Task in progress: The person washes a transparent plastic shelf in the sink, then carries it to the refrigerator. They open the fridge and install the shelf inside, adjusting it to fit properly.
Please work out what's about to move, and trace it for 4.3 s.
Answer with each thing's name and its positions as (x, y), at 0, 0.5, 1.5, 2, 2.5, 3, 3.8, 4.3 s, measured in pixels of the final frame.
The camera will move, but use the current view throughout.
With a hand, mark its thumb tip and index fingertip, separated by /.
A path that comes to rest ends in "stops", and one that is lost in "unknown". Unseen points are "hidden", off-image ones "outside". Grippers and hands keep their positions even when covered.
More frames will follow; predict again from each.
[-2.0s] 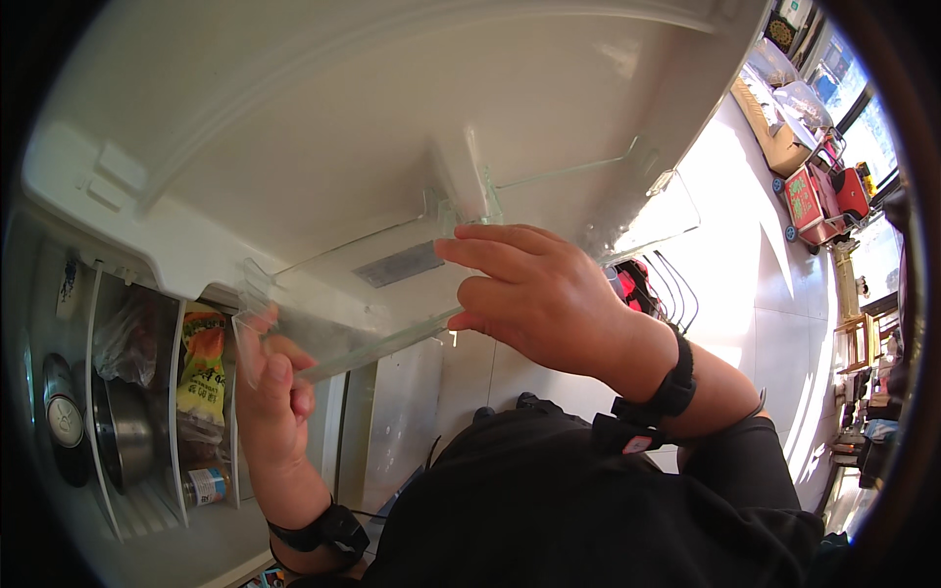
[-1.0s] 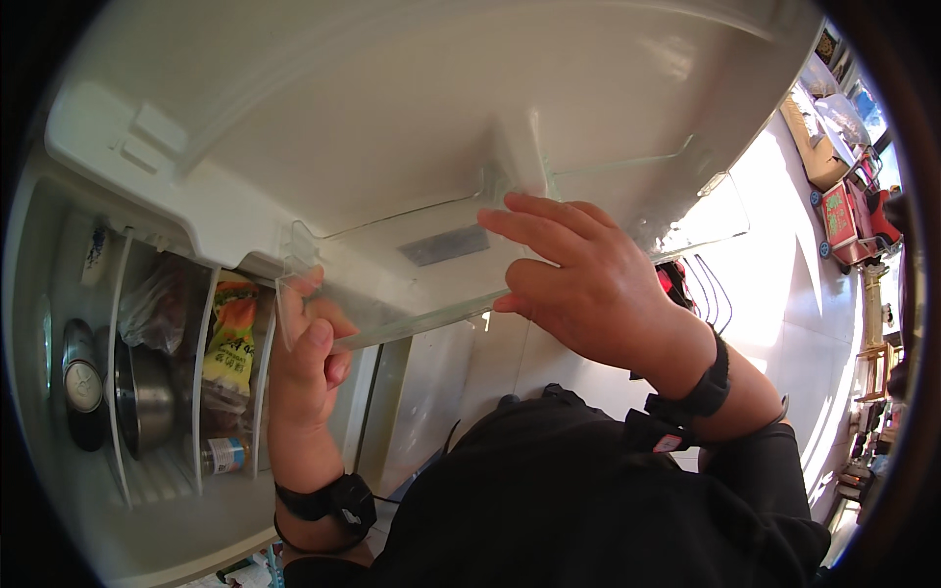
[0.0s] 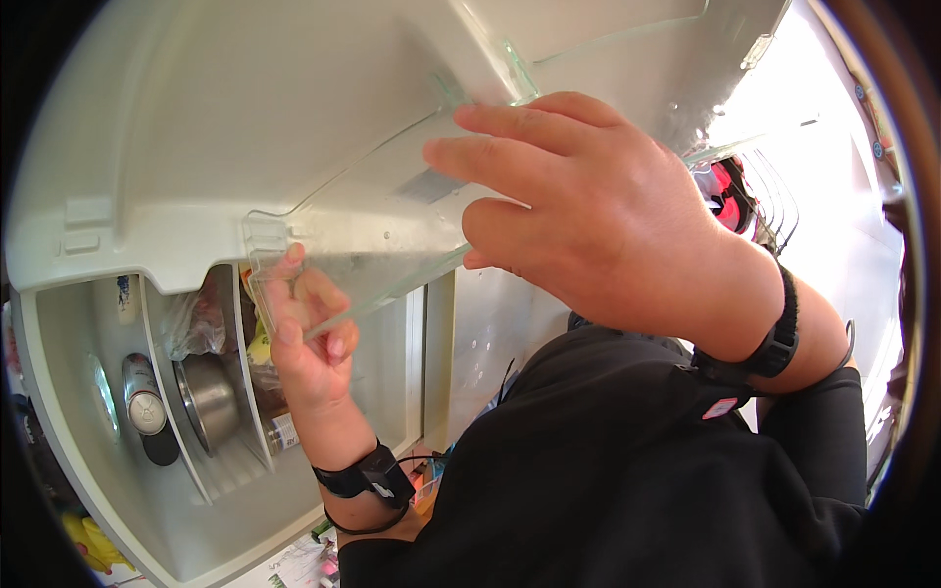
clear plastic door shelf with label: (370, 220) (376, 227) (369, 233) (366, 239) (360, 240) (359, 240) (374, 241) (360, 227)
left hand: (278, 313)/(303, 246) (282, 316)/(305, 257) (305, 293)/(323, 241) (311, 293)/(326, 238) (309, 284)/(331, 236) (306, 280)/(333, 239) (321, 277)/(343, 242) (345, 265)/(365, 236)
right hand: (519, 257)/(536, 230) (520, 245)/(531, 233) (269, 197)/(259, 205) (271, 188)/(266, 199) (271, 193)/(264, 203) (264, 194)/(260, 206) (276, 192)/(265, 198) (291, 188)/(293, 184)

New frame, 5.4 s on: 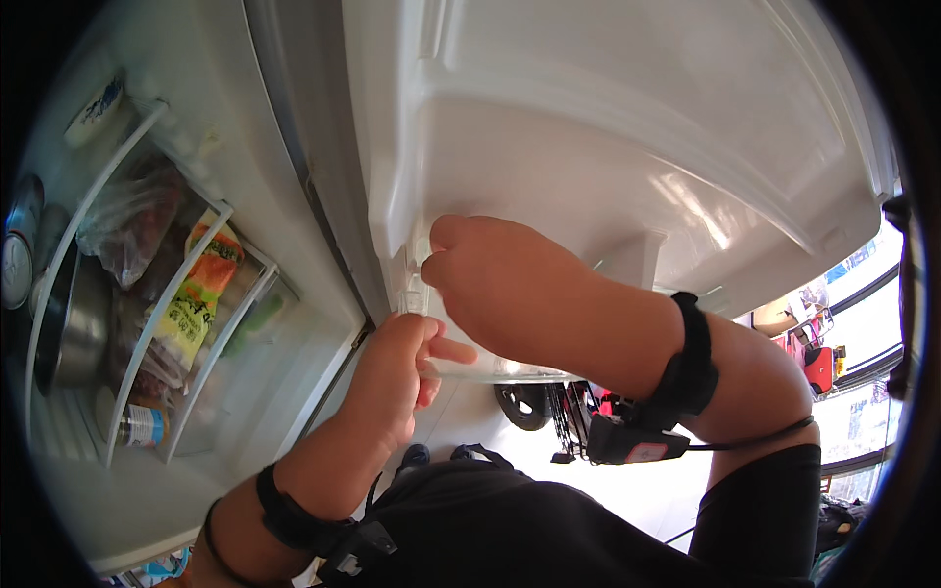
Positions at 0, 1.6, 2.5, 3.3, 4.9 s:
clear plastic door shelf with label: (512, 350) (526, 336) (536, 342) hidden hidden
left hand: (432, 318)/(443, 331) (393, 358)/(417, 319) (351, 357)/(373, 362) (573, 444)/(573, 457) outside
right hand: (462, 276)/(437, 268) (599, 377)/(652, 274) (605, 435)/(642, 365) outside/(643, 583) outside

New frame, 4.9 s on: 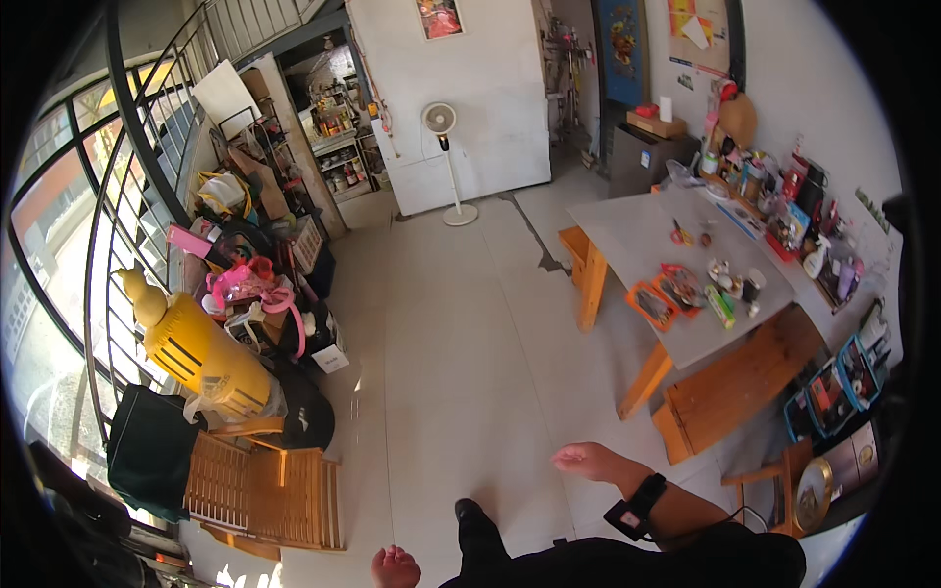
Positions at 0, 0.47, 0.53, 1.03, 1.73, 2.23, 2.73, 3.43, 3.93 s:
clear green-tinted plastic shelf: hidden hidden hidden hidden hidden hidden (315, 126) (315, 126) (331, 136)
left hand: (381, 552)/(391, 553) (352, 375)/(356, 376) (352, 357)/(356, 356) (334, 284)/(335, 282) (330, 205)/(330, 204) (318, 182)/(319, 181) (331, 146)/(331, 146) (329, 144)/(332, 150) (332, 151)/(332, 155)
right hand: (564, 473)/(559, 471) (494, 337)/(494, 342) (492, 325)/(492, 330) (431, 217)/(432, 222) (414, 182)/(416, 187) (364, 143)/(366, 145) (356, 126)/(357, 127) (362, 132)/(364, 132) (358, 137)/(363, 137)

